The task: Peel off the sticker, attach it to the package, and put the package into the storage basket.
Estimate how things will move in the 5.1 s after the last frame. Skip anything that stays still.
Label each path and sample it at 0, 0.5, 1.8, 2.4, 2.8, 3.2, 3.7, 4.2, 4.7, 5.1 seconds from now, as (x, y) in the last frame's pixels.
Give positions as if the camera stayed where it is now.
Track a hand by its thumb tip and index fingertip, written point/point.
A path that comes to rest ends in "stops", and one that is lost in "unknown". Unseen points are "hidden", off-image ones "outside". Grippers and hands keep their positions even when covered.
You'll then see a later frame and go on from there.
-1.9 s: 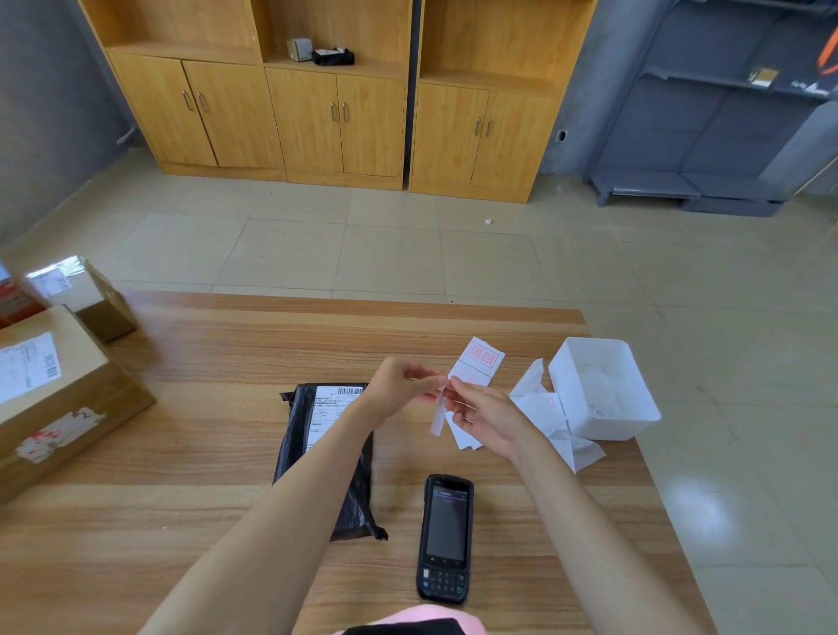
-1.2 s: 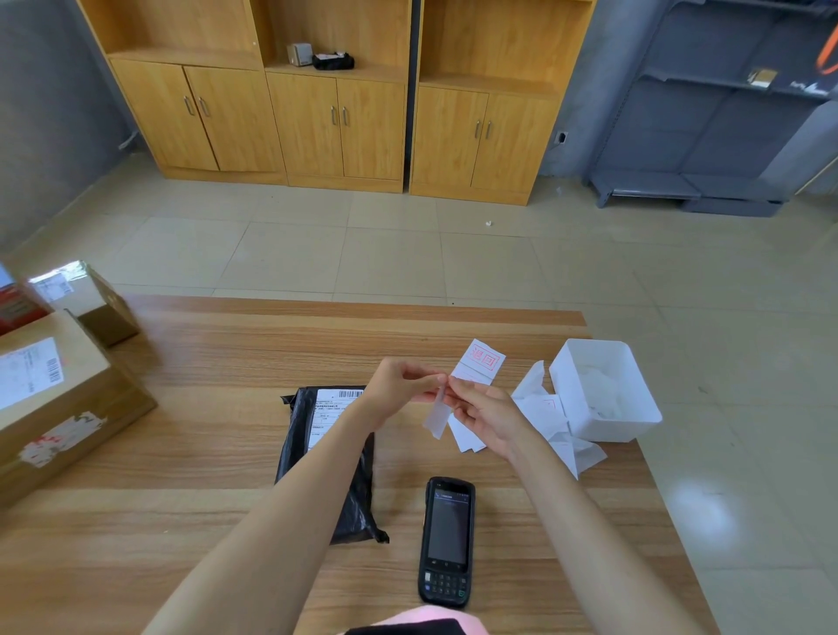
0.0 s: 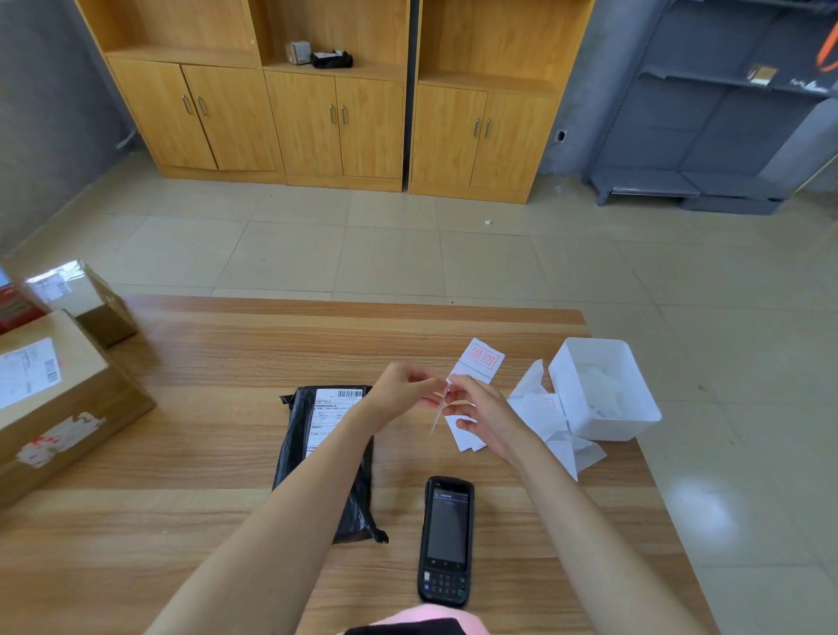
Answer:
white sticker with red stamp: (440, 408) (446, 391) (428, 373) (416, 369) (415, 367) (465, 372) (512, 373) (538, 386) (535, 375) (532, 371)
translucent sticker backing paper: hidden (450, 385) (463, 377) (468, 377) (482, 384) (530, 395) (631, 425) (627, 383) (600, 384) hidden
left hand: (445, 382)/(452, 390) (428, 373)/(435, 383) (396, 363)/(407, 371) (381, 363)/(390, 367) (380, 358)/(387, 363) (430, 354)/(436, 362) (499, 352)/(502, 363) (525, 363)/(530, 372) (524, 354)/(528, 363) (510, 351)/(514, 353)
right hand: (445, 380)/(443, 392) (454, 386)/(450, 390) (488, 382)/(485, 382) (498, 383)/(495, 384) (515, 385)/(514, 385) (564, 391)/(563, 394) (651, 410)/(652, 414) (645, 375)/(644, 376) (623, 377)/(613, 378) (575, 356)/(552, 370)

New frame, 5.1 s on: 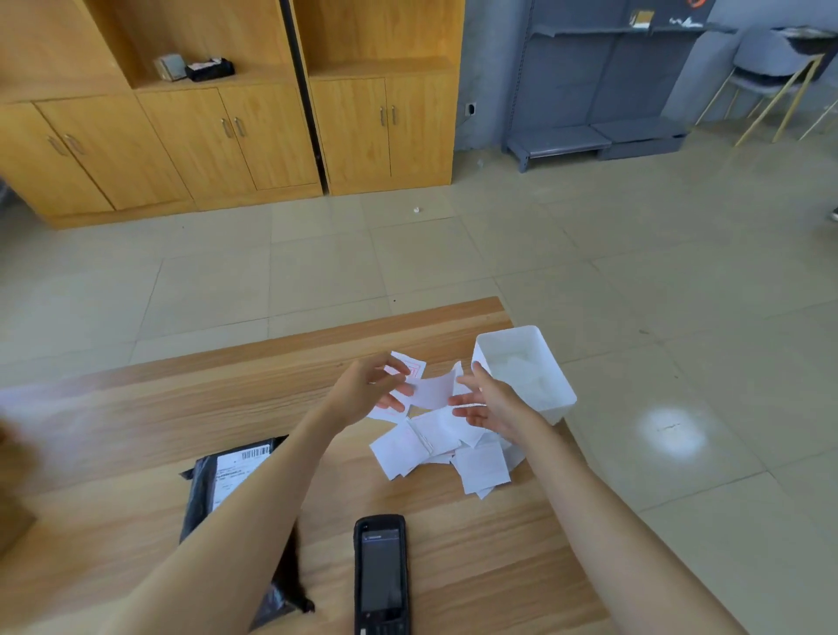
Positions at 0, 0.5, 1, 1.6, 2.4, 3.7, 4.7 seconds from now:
white sticker with red stamp: (431, 390) (362, 418) (302, 438) (275, 470) (234, 557) (245, 570) (236, 576)
left hand: (400, 377)/(405, 379) (319, 443)/(318, 430) (250, 467)/(247, 456) (225, 498)/(216, 498) (182, 591)/(172, 607) (205, 602)/(176, 619) (199, 611)/(191, 556)
right hand: (473, 363)/(455, 380) (385, 414)/(383, 412) (326, 439)/(322, 420) (293, 467)/(292, 453) (253, 543)/(260, 534) (254, 554)/(261, 550) (233, 596)/(239, 543)

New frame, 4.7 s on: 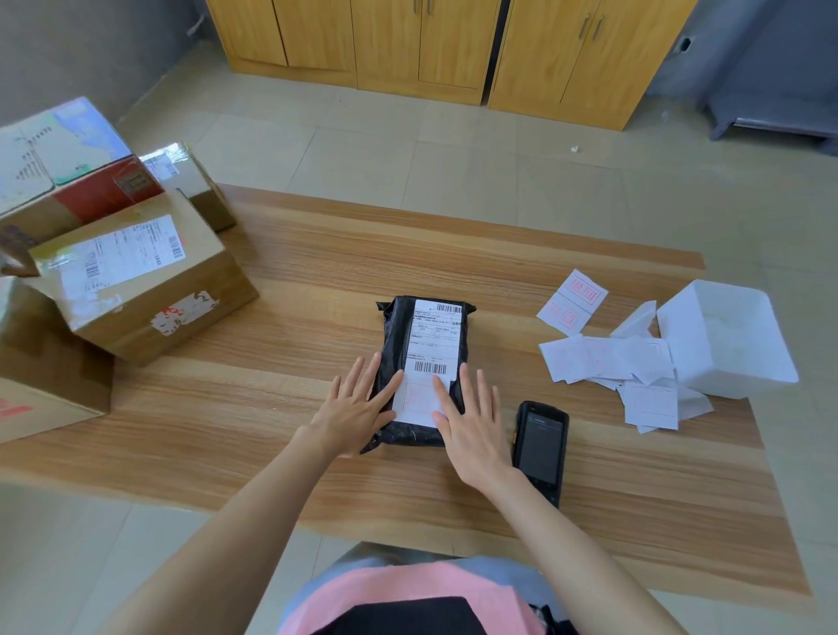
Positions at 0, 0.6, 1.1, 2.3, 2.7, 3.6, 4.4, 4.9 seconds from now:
white sticker with red stamp: (418, 399) (420, 400) (420, 399) (126, 523) outside outside outside outside
black plastic mailer package: (422, 372) (422, 373) (422, 370) (67, 501) outside outside outside outside
left hand: (395, 410)/(396, 366) (394, 345)/(381, 350) (407, 343)/(391, 353) (37, 512)/(20, 531) outside outside outside outside
right hand: (438, 408)/(440, 372) (463, 361)/(476, 362) (450, 344)/(443, 357) (103, 459)/(121, 421) outside outside outside outside

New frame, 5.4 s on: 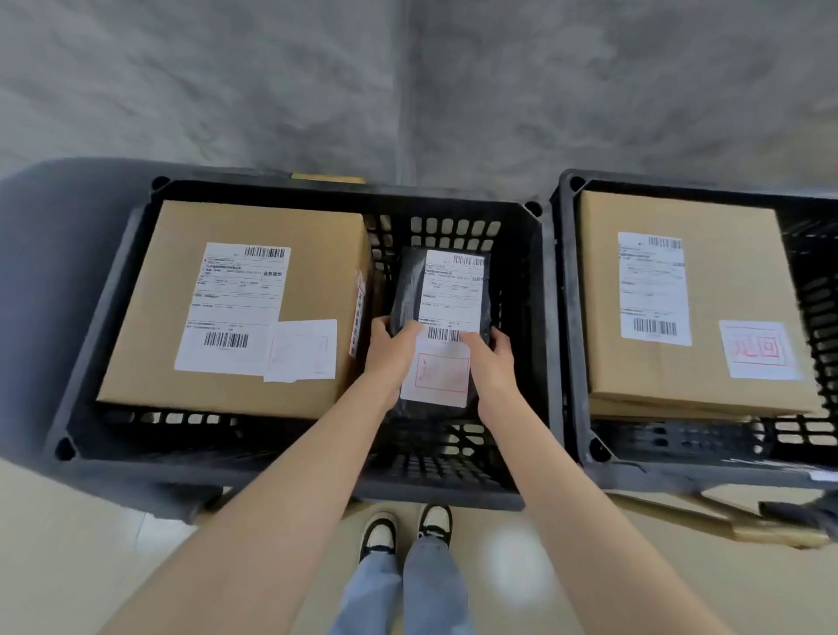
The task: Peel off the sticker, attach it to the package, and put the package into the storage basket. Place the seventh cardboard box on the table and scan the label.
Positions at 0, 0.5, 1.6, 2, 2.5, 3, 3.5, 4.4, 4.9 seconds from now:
white sticker with red stamp: (437, 373) (435, 378) (431, 394) (431, 394) hidden hidden hidden hidden hidden
black plastic mailer package: (441, 334) (437, 351) (423, 381) (423, 381) (423, 381) hidden hidden hidden hidden
left hand: (417, 323)/(394, 316) (422, 340)/(401, 336) (469, 281)/(455, 247) (738, 398)/(718, 242) unknown
right hand: (462, 331)/(489, 325) (455, 352)/(470, 348) (519, 292)/(550, 263) outside unknown

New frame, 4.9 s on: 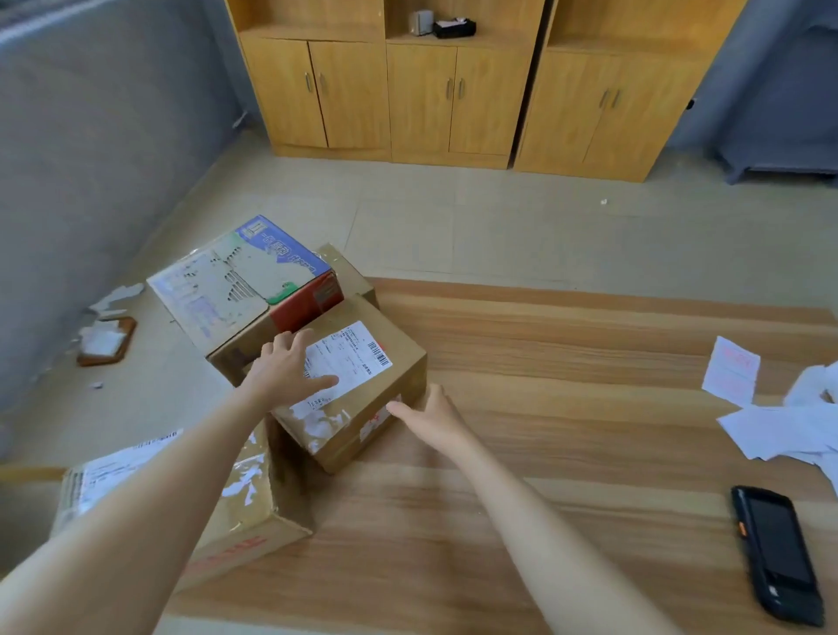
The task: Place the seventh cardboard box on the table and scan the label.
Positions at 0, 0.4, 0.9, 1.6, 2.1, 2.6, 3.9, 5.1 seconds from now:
brown cardboard box with shipping label: (343, 377) (343, 377) (406, 369) (592, 394) stops
black handheld barcode scanner: (778, 554) (778, 554) (778, 554) (778, 554) (778, 554) (778, 554) (767, 546) (692, 477)
left hand: (338, 377)/(310, 327) (342, 366)/(304, 326) (389, 355)/(354, 338) (583, 403)/(540, 358) (582, 399)/(539, 358) (595, 411)/(547, 386) (593, 434)/(537, 405) (598, 437)/(541, 405)
right hand: (390, 403)/(422, 387) (357, 396)/(410, 386) (425, 375)/(448, 367) (626, 395)/(647, 385) (626, 394)/(649, 385) (713, 435)/(720, 426) (739, 561)/(814, 536) (666, 489)/(692, 448)

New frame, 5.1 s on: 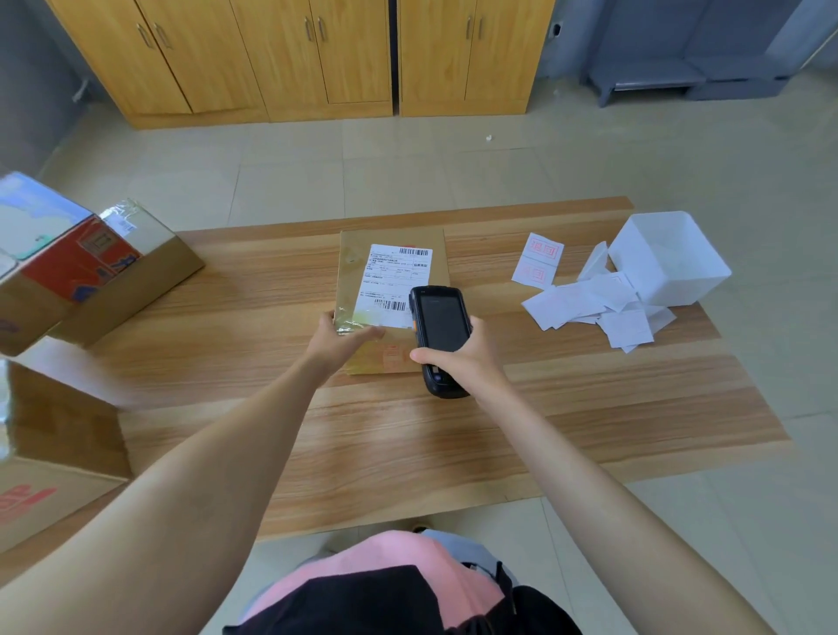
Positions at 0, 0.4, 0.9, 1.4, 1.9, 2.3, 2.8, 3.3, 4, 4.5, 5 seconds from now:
black handheld barcode scanner: (443, 340) (425, 361) (418, 360) (387, 359) (390, 371) (391, 373) (386, 386) (387, 385) (389, 391) (423, 356) (517, 382)
left hand: (382, 329)/(343, 314) (382, 329)/(342, 315) (382, 329)/(342, 315) (370, 332)/(338, 314) (372, 328)/(340, 315) (373, 330)/(342, 316) (371, 350)/(341, 320) (368, 351)/(338, 321) (373, 347)/(337, 321) (380, 337)/(337, 318) (379, 334)/(344, 318)
right hand: (406, 352)/(453, 319) (414, 381)/(422, 352) (392, 382)/(418, 330) (359, 379)/(381, 335) (360, 385)/(383, 341) (361, 384)/(383, 344) (355, 396)/(378, 353) (356, 399)/(384, 352) (361, 405)/(386, 354) (394, 379)/(431, 323) (491, 401)/(536, 352)

